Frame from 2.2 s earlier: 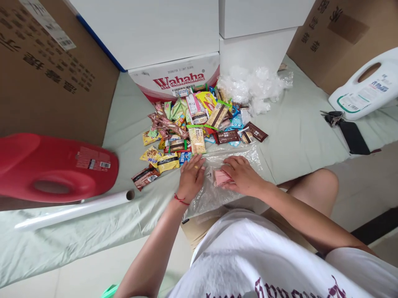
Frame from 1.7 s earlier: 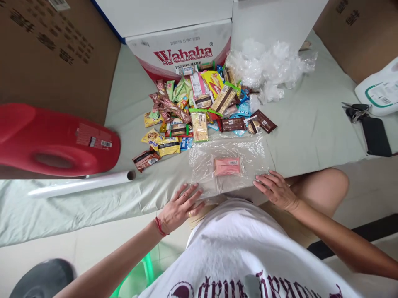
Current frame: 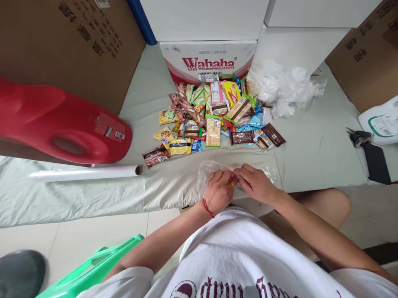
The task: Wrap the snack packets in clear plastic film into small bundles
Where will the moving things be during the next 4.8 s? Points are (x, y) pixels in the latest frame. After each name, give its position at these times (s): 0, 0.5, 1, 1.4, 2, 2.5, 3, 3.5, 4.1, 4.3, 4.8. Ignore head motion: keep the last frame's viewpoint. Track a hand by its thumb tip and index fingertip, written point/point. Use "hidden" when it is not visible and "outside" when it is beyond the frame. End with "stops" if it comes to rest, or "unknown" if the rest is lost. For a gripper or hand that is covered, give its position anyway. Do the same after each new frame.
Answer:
pink snack packet: (233, 176) (233, 175) (240, 175) (240, 175) hidden hidden (234, 157) (319, 141) (317, 129) (316, 126) (316, 126)
clear plastic film sheet: (235, 173) (234, 174) (246, 172) (242, 174) (224, 170) (236, 168) (233, 158) (318, 141) (316, 131) stops
clear plastic film sheet: hidden hidden hidden hidden hidden hidden hidden hidden hidden (276, 112) (252, 175)
left hand: (234, 182)/(236, 182) (208, 166)/(203, 164) (235, 177)/(240, 171) (234, 181)/(237, 171) (230, 184)/(235, 181) (233, 197)/(241, 177) (232, 164)/(231, 162) (255, 173)/(250, 173) (217, 177)/(220, 178) (217, 179)/(220, 180) (237, 149)/(245, 159)
right hand: (240, 178)/(230, 174) (234, 189)/(221, 182) (251, 187)/(237, 186) (255, 172)/(259, 176) (230, 164)/(226, 169) (222, 198)/(219, 180) (264, 182)/(256, 177) (323, 138)/(318, 141) (301, 108)/(308, 104) (281, 105)/(283, 104) (264, 169)/(261, 168)

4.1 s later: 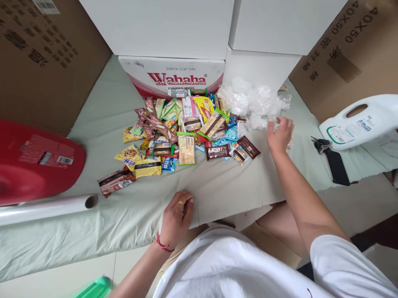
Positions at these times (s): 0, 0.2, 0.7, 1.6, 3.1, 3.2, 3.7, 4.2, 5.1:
clear plastic film sheet: hidden (250, 126) (226, 196) (214, 187) (233, 192) (230, 196) (230, 197) (219, 199) (222, 193)
left hand: (191, 200)/(195, 200) (190, 203)/(194, 203) (209, 169)/(220, 176) (208, 223)/(217, 220) (228, 188)/(223, 188) (218, 186)/(219, 190) (216, 186)/(216, 188) (197, 184)/(198, 190) (196, 190)/(198, 191)
right hand: (271, 121)/(277, 117) (253, 119)/(255, 117) (236, 189)/(235, 187) (234, 181)/(239, 179) (226, 176)/(225, 175) (230, 174)/(225, 173) (228, 199)/(237, 179) (227, 194)/(231, 192) (239, 159)/(235, 153)

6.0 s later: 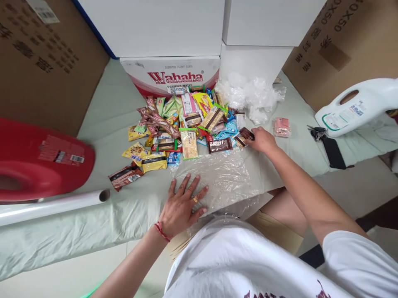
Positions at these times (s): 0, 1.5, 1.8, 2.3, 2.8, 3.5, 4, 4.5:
dark brown cocoa snack packet: (248, 136) (220, 171) (213, 185) (214, 183) (214, 183) (219, 181) (211, 184) (210, 184)
dark brown cocoa snack packet: (220, 145) (215, 173) (210, 187) (213, 186) hidden hidden hidden hidden
clear plastic film sheet: (223, 178) (219, 190) (212, 189) (214, 188) (208, 178) (214, 177) (212, 183) (209, 188)
left hand: (206, 209)/(208, 188) (201, 192)/(207, 180) (185, 210)/(192, 195) (185, 222)/(195, 219) (170, 179)/(167, 178) (212, 191)/(220, 183) (189, 199)/(199, 201) (186, 197)/(178, 206)
right hand: (244, 140)/(251, 136) (222, 180)/(215, 165) (217, 196)/(209, 175) (247, 201)/(238, 203) (241, 171)/(244, 175) (208, 165)/(209, 163) (221, 195)/(203, 195) (219, 202)/(206, 196)

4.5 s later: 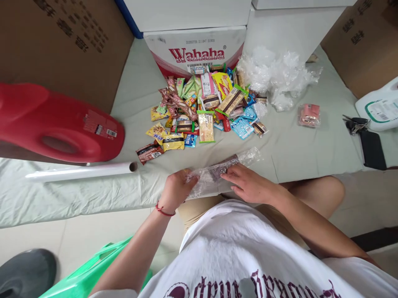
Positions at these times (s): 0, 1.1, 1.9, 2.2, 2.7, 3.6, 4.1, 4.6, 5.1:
dark brown cocoa snack packet: (223, 168) (232, 164) (225, 162) (226, 150) (325, 145) (323, 118) stops
clear plastic film sheet: (222, 171) (227, 160) (225, 162) (227, 150) (324, 144) (323, 120) stops
clear plastic film sheet: (261, 109) (261, 109) (261, 109) (261, 109) (261, 109) (261, 109) (261, 109) (263, 112) (239, 153)
left hand: (200, 177)/(193, 183) (224, 172)/(231, 163) (222, 183)/(223, 161) (229, 158)/(226, 153) (255, 168)/(250, 166) (226, 175)/(233, 174) (197, 158)/(202, 161) (202, 159)/(207, 160) (235, 149)/(230, 154)
right hand: (231, 186)/(219, 178) (231, 156)/(237, 159) (242, 175)/(236, 168) (262, 167)/(254, 164) (325, 141)/(322, 146) (348, 105)/(338, 104) (272, 100)/(267, 99) (264, 112)/(265, 109) (251, 156)/(247, 152)

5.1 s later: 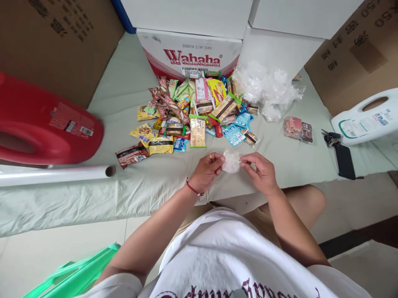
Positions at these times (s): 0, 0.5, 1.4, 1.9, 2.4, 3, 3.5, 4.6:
clear plastic film sheet: (231, 161) (228, 163) (219, 162) (235, 159) (230, 164) (249, 160) (238, 162) (245, 166)
left hand: (228, 157)/(222, 161) (216, 157)/(208, 158) (216, 164)/(213, 168) (218, 167)/(212, 168) (219, 156)/(216, 167) (216, 155)/(214, 165) (225, 163)/(218, 166) (206, 180)/(198, 192)
right hand: (243, 164)/(239, 161) (256, 176)/(251, 174) (249, 166)/(248, 166) (245, 170)/(248, 172) (248, 175)/(250, 169) (246, 169)/(246, 173) (249, 170)/(248, 174) (221, 161)/(218, 154)

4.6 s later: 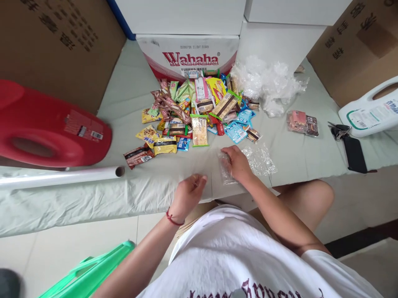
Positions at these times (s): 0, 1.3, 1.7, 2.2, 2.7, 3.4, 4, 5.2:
clear plastic film sheet: (248, 162) (248, 166) (236, 163) (223, 172) (232, 178) (229, 179) (221, 175) (229, 177)
left hand: (209, 177)/(202, 189) (222, 152)/(218, 156) (201, 145)/(197, 147) (184, 153)/(180, 158) (189, 186)/(190, 186) (202, 162)/(200, 168) (204, 164)/(200, 167) (211, 163)/(212, 157)
right hand: (223, 159)/(220, 151) (224, 165)/(217, 165) (235, 187)/(229, 190) (236, 195)/(242, 201) (235, 168)/(234, 170) (231, 166)/(233, 170) (237, 160)/(237, 163) (247, 162)/(246, 166)

